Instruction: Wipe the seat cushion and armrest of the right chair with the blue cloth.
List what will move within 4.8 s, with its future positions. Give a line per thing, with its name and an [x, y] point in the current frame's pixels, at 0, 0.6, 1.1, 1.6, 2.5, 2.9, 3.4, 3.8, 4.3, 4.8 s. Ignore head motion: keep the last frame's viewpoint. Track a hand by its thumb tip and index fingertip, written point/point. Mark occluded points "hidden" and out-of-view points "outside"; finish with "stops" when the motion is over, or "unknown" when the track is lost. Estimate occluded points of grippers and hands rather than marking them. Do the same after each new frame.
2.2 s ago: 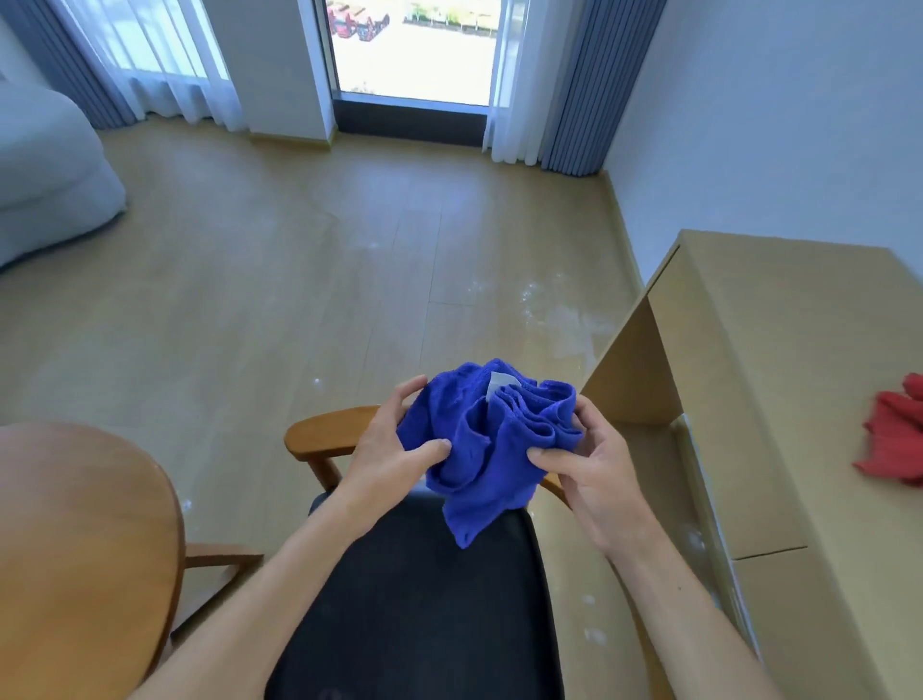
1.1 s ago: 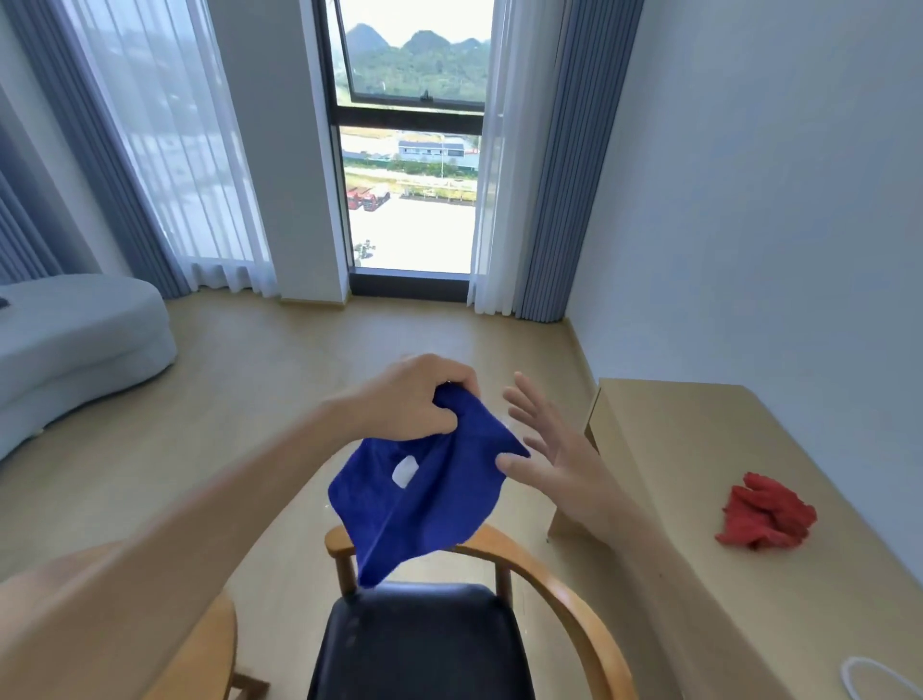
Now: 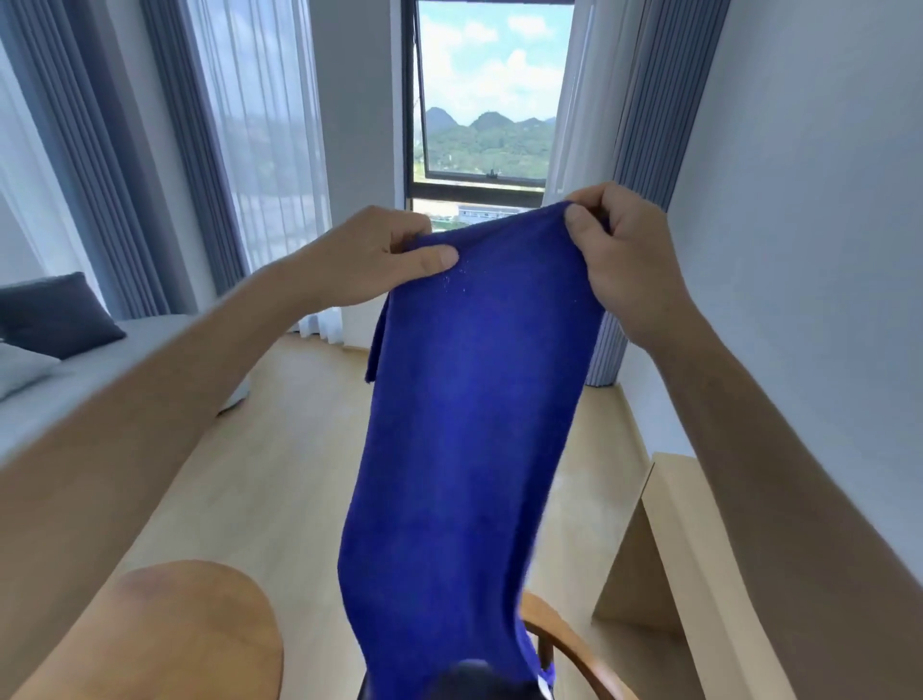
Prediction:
blue cloth: [469, 447] [460, 455] [424, 477] [410, 434] [415, 466] [429, 463] [418, 481] [420, 458] [430, 448] [423, 462]
left hand: [451, 251]/[406, 271] [335, 333]/[332, 344] [273, 278]/[280, 298] [285, 265]/[294, 285] [295, 328]/[300, 304] [275, 300]/[291, 304] [267, 341]/[299, 309] [288, 306]/[293, 300] [276, 309]/[275, 310] [276, 335]/[278, 338]
right hand: [574, 205]/[554, 207] [578, 225]/[565, 238] [587, 331]/[576, 319] [576, 300]/[565, 317] [560, 379]/[552, 344] [589, 328]/[586, 318] [588, 353]/[569, 341] [564, 344]/[561, 338] [587, 338]/[590, 338] [579, 359]/[574, 353]

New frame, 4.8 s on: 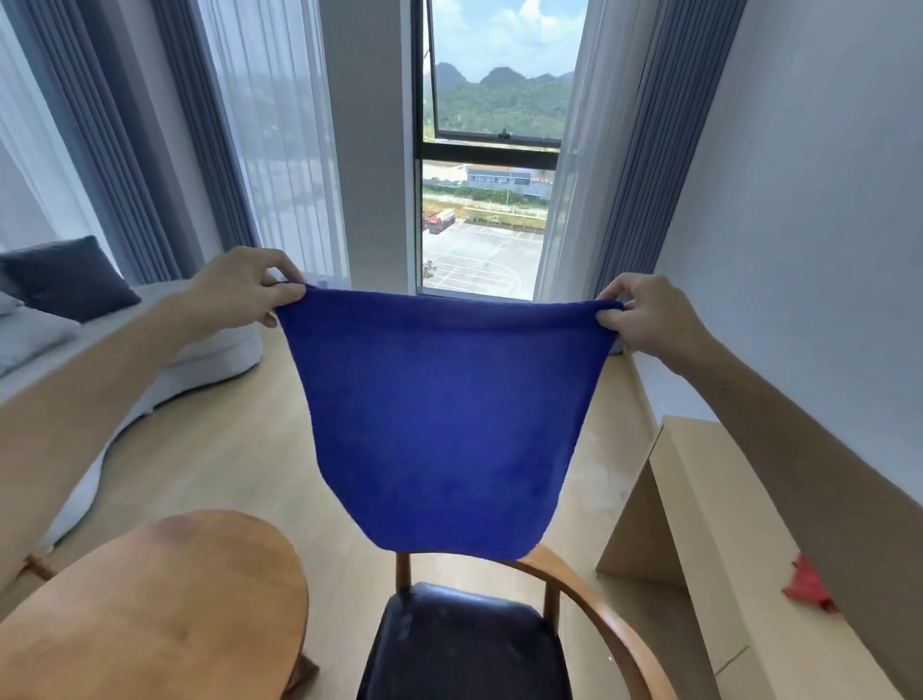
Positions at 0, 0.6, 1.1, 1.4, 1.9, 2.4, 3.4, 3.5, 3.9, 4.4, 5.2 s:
blue cloth: [447, 411] [436, 409] [439, 420] [443, 416] [446, 472] [472, 518] [516, 473] [518, 471] [517, 458] [489, 457] [515, 456]
left hand: [303, 288]/[304, 290] [294, 285]/[289, 289] [298, 318]/[300, 325] [304, 319]/[301, 326] [347, 349]/[342, 356] [474, 377]/[472, 386] [473, 456]/[497, 460] [486, 459]/[503, 457] [470, 438]/[470, 447] [404, 366]/[419, 363] [449, 394]/[435, 384]
right hand: [601, 314]/[596, 308] [591, 325]/[590, 320] [587, 346]/[585, 349] [593, 343]/[591, 345] [562, 362]/[561, 372] [488, 373]/[483, 379] [549, 369]/[532, 351] [553, 368]/[536, 350] [561, 364]/[548, 348] [570, 361]/[566, 345] [575, 354]/[555, 347]

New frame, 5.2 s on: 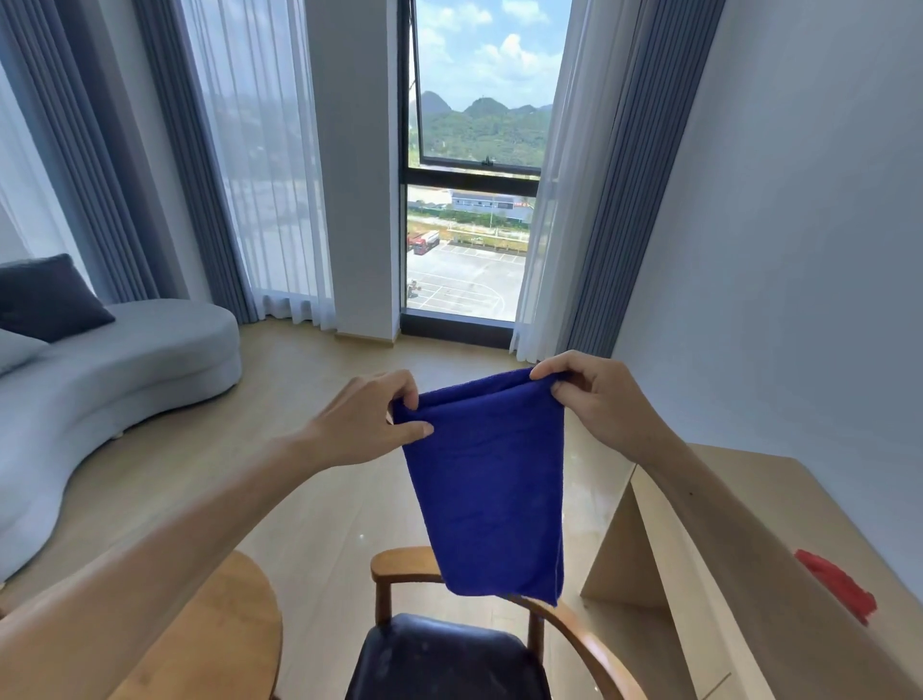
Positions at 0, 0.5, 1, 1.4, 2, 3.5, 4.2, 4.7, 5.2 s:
blue cloth: [493, 483] [462, 485] [470, 490] [459, 482] [482, 516] [487, 480] [487, 514] [507, 500] [528, 496]
left hand: [428, 421]/[414, 411] [413, 396]/[405, 395] [420, 401]/[431, 392] [421, 389]/[428, 391] [478, 417]/[463, 390] [384, 416]/[375, 437] [441, 457]/[447, 468] [470, 469]/[504, 452] [487, 489]/[470, 432]
right hand: [552, 381]/[532, 374] [557, 380]/[546, 377] [568, 372]/[537, 377] [532, 401]/[535, 391] [460, 425]/[458, 401] [622, 426]/[609, 432] [525, 456]/[517, 463] [507, 482]/[502, 439] [556, 439]/[528, 418]

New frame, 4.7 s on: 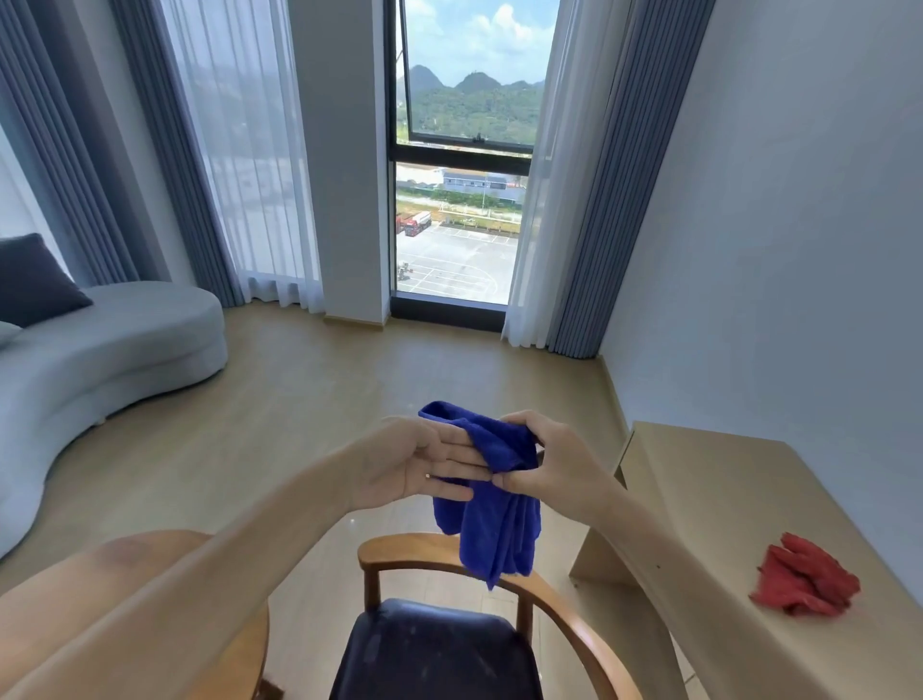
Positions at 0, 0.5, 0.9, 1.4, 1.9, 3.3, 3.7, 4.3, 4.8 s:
blue cloth: [493, 494] [515, 489] [480, 479] [490, 488] [492, 545] outside outside outside outside
left hand: [453, 462]/[491, 444] [472, 482]/[455, 422] [440, 412]/[439, 424] [461, 426]/[484, 450] [488, 526]/[485, 473] outside outside stops
right hand: [493, 475]/[489, 429] [544, 430]/[516, 408] [554, 430]/[535, 420] [474, 479]/[487, 422] [496, 539]/[502, 481] outside outside outside outside/[451, 698]

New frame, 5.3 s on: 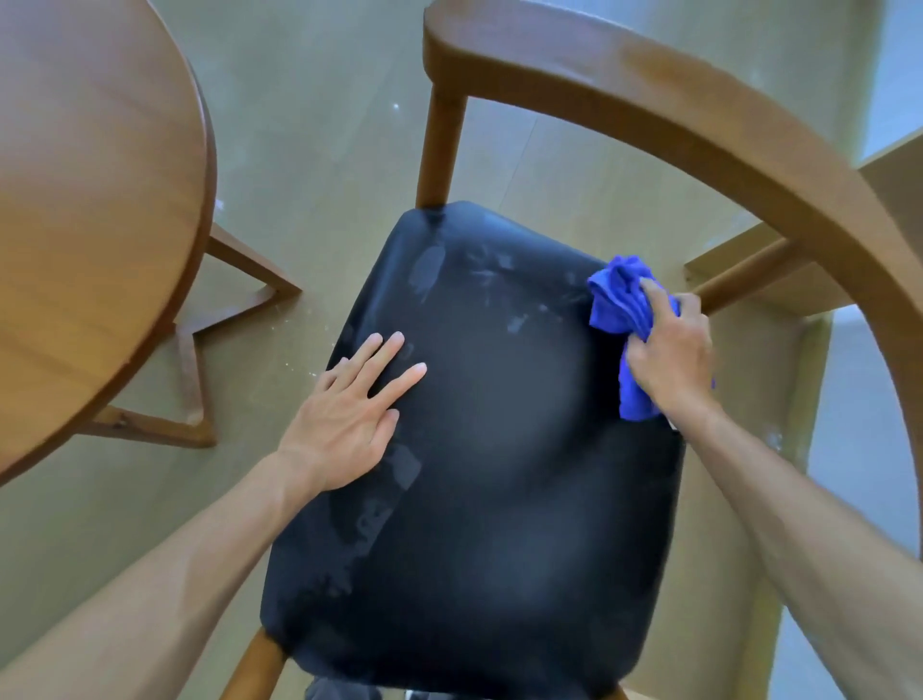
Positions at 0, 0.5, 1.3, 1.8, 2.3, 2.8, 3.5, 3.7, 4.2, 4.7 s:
blue cloth: [635, 332] [440, 529] [439, 561] [441, 379] [423, 371] [379, 352] [385, 638] [485, 402] [447, 405] [706, 387]
left hand: [393, 406]/[417, 361] [355, 378]/[399, 342] [449, 535]/[461, 444] [423, 397]/[464, 346] [396, 409]/[425, 354] [352, 373]/[371, 325] [380, 640]/[428, 622] [471, 415]/[512, 368] [404, 448]/[392, 334] [416, 494]/[427, 362]
right hand: [643, 335]/[647, 281] [476, 519]/[423, 504] [512, 460]/[498, 413] [538, 437]/[540, 390] [541, 434]/[546, 386] [539, 433]/[544, 386] [535, 437]/[540, 392] [552, 411]/[550, 373] [441, 439]/[437, 382] [699, 393]/[712, 351]

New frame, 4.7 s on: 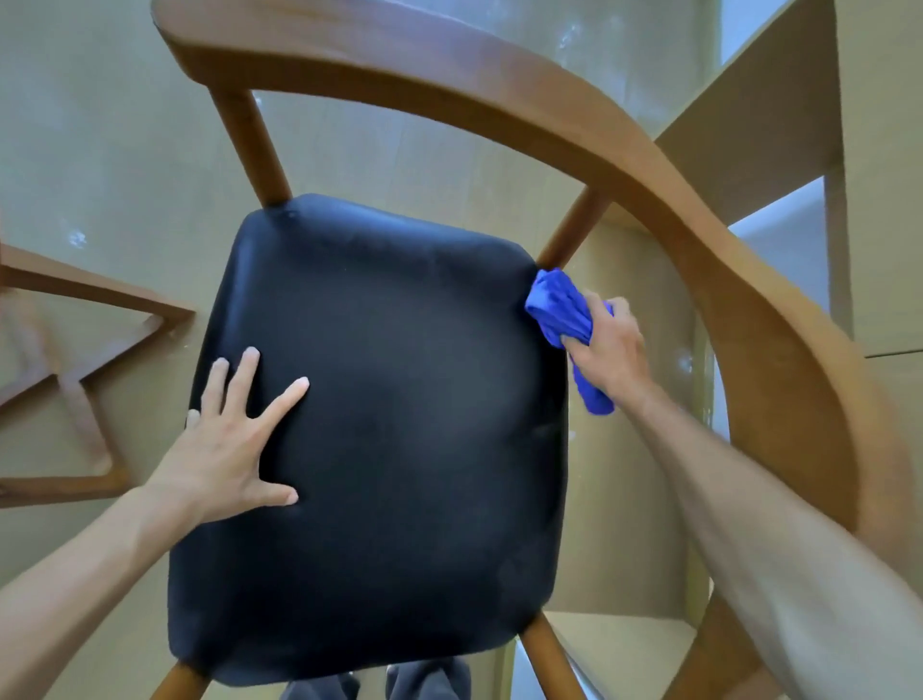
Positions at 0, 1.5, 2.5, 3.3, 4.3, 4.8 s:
blue cloth: [573, 332] [466, 256] [404, 424] hidden hidden hidden
left hand: [306, 494]/[287, 364] [301, 491]/[304, 377] [299, 493]/[296, 375] unknown
right hand: [567, 339]/[573, 297] [464, 242]/[494, 230] [394, 455]/[395, 397] unknown

